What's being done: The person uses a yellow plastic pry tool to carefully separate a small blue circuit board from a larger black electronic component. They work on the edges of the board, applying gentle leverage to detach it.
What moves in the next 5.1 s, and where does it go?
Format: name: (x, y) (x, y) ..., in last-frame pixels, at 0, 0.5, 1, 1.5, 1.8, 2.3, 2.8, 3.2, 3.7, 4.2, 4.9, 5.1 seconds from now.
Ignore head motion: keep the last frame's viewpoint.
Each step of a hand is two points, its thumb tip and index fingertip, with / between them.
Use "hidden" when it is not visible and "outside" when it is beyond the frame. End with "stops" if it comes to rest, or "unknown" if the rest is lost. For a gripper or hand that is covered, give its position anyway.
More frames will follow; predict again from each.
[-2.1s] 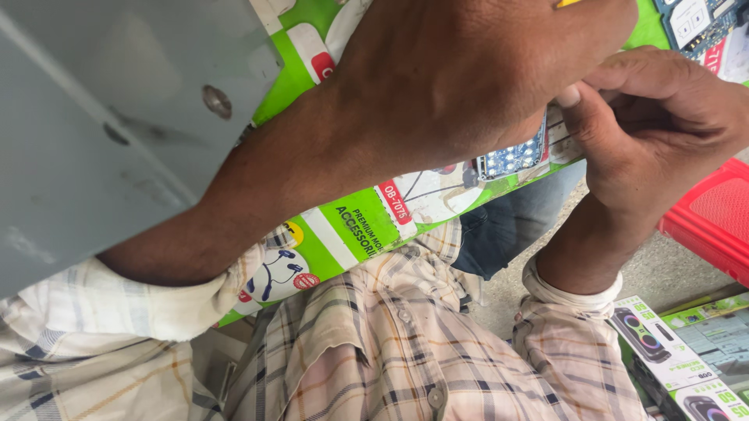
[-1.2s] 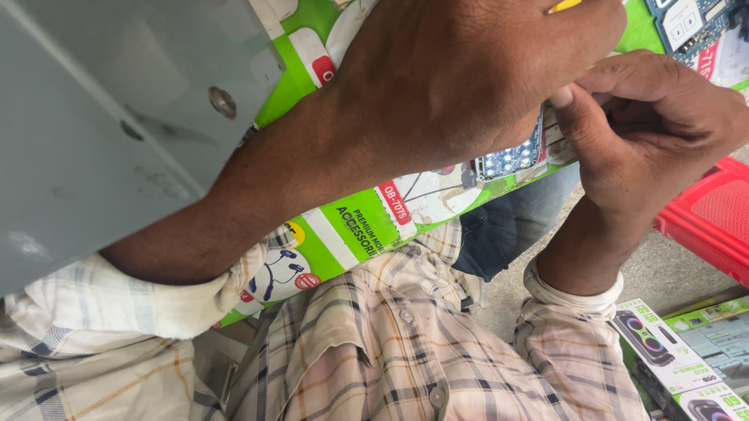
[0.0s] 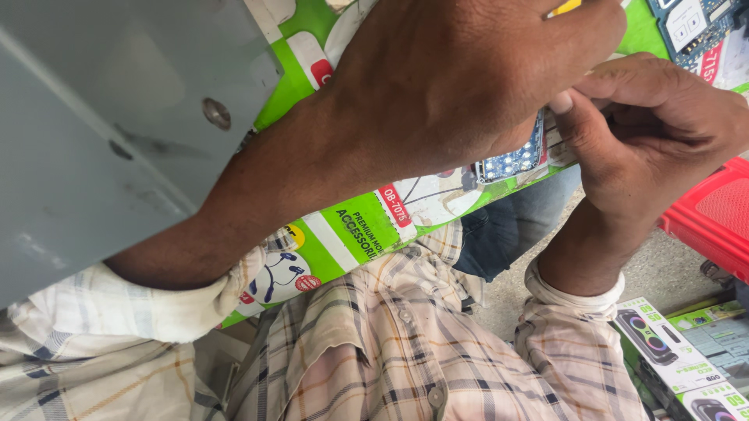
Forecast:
yellow pry tool: (564, 8) (568, 10) (575, 11) (586, 4) hidden hidden hidden hidden hidden (585, 1) hidden hidden
left hand: (550, 67)/(560, 34) (557, 66)/(567, 35) (559, 68)/(578, 38) (554, 95)/(626, 27) (549, 89)/(589, 72) (548, 97)/(605, 66) (552, 95)/(594, 65) (558, 105)/(561, 68) (561, 91)/(619, 56) (552, 76)/(573, 66) (556, 85)/(568, 71) (538, 94)/(537, 83)
right hand: (562, 94)/(583, 84) (562, 98)/(585, 86) (563, 96)/(585, 83) (567, 94)/(589, 81) (575, 95)/(589, 85) (572, 92)/(589, 85) (579, 87)/(593, 85) (571, 94)/(591, 79) (581, 89)/(599, 79) (581, 82)/(597, 83) (588, 86)/(608, 82) (597, 91)/(614, 84)

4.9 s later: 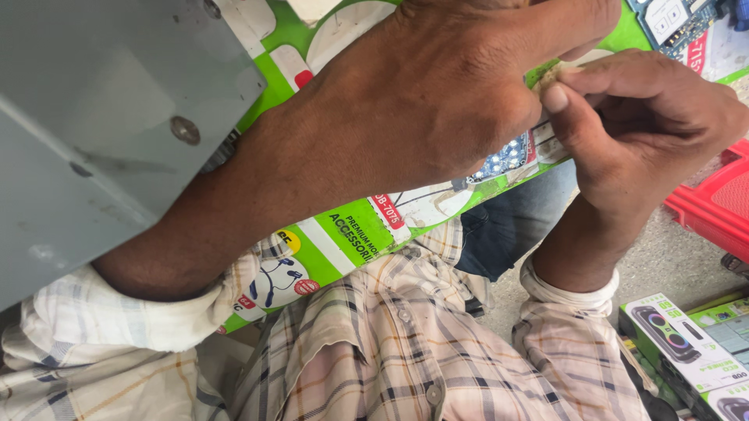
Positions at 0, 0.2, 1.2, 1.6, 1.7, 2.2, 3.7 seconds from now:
small stained cotton wad: (552, 76) (552, 79) (556, 90) (560, 86) (561, 87) (560, 89) (550, 55)
left hand: (517, 83)/(524, 69) (500, 93)/(496, 82) (498, 113)/(505, 110) (496, 114)/(499, 115) (496, 112)/(497, 115) (496, 110)/(486, 111) (476, 17)/(567, 74)
right hand: (559, 83)/(580, 78) (568, 87)/(586, 79) (552, 127)/(547, 114) (559, 128)/(547, 120) (558, 130)/(545, 120) (563, 126)/(545, 122) (574, 67)/(592, 44)

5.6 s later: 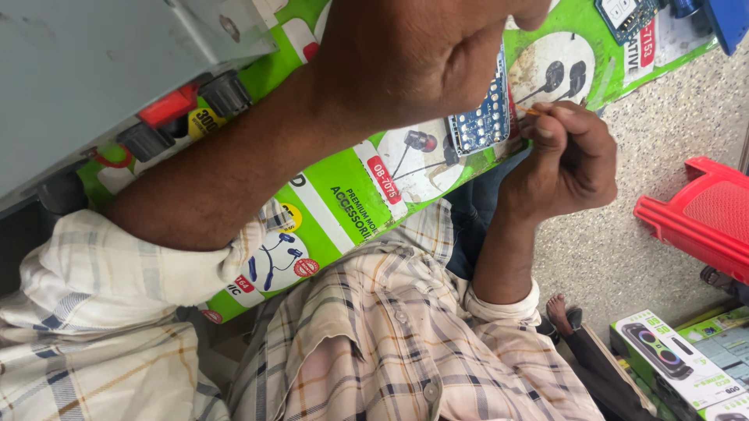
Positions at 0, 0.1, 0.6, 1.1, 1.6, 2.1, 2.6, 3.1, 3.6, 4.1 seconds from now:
small orange flex strip: (532, 112) (551, 115) (583, 111) (579, 111) (577, 111) (582, 111) (586, 112) (584, 110) (578, 111) (560, 109)
left hand: outside/(529, 15) (484, 23)/(545, 27) (536, 113)/(529, 99) (542, 109)/(545, 95) (546, 111)/(562, 98) (541, 110)/(552, 102) (554, 105)/(570, 95) (551, 97)/(554, 93) (552, 103)/(557, 97) (542, 67)/(582, 47)
right hand: (552, 117)/(565, 115) (568, 124)/(577, 119) (615, 130)/(604, 124) (607, 127)/(602, 123) (606, 127)/(597, 120) (610, 126)/(599, 121) (612, 125)/(599, 124) (611, 124)/(597, 121) (591, 129)/(599, 118) (566, 122)/(580, 116)

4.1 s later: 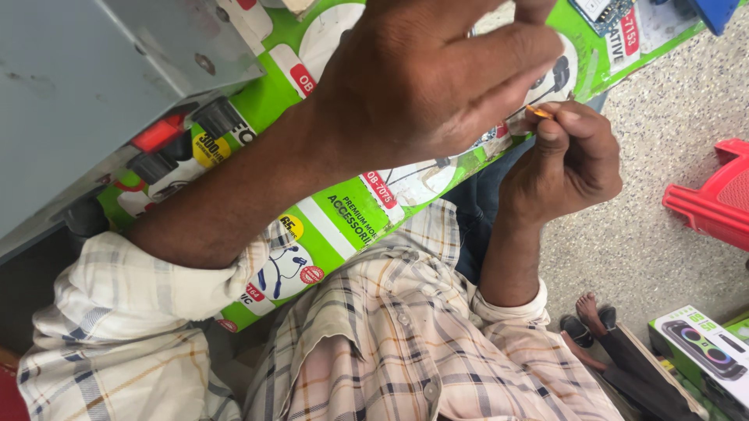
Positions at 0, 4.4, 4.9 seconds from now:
left hand: (498, 82)/(525, 64) (461, 16)/outside (464, 19)/outside
right hand: (547, 125)/(561, 118) (496, 119)/(505, 122) (494, 120)/(504, 120)

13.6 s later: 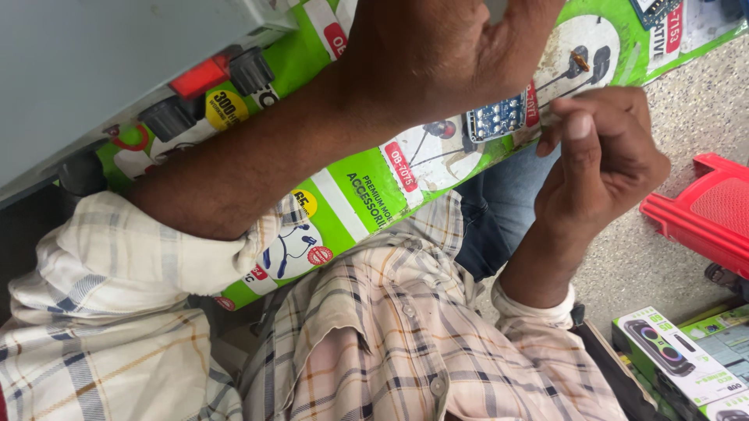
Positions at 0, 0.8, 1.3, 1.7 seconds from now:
right hand: (580, 114)/(564, 105) (524, 91)/(531, 82) (528, 89)/(535, 80) (531, 103)/(541, 90)

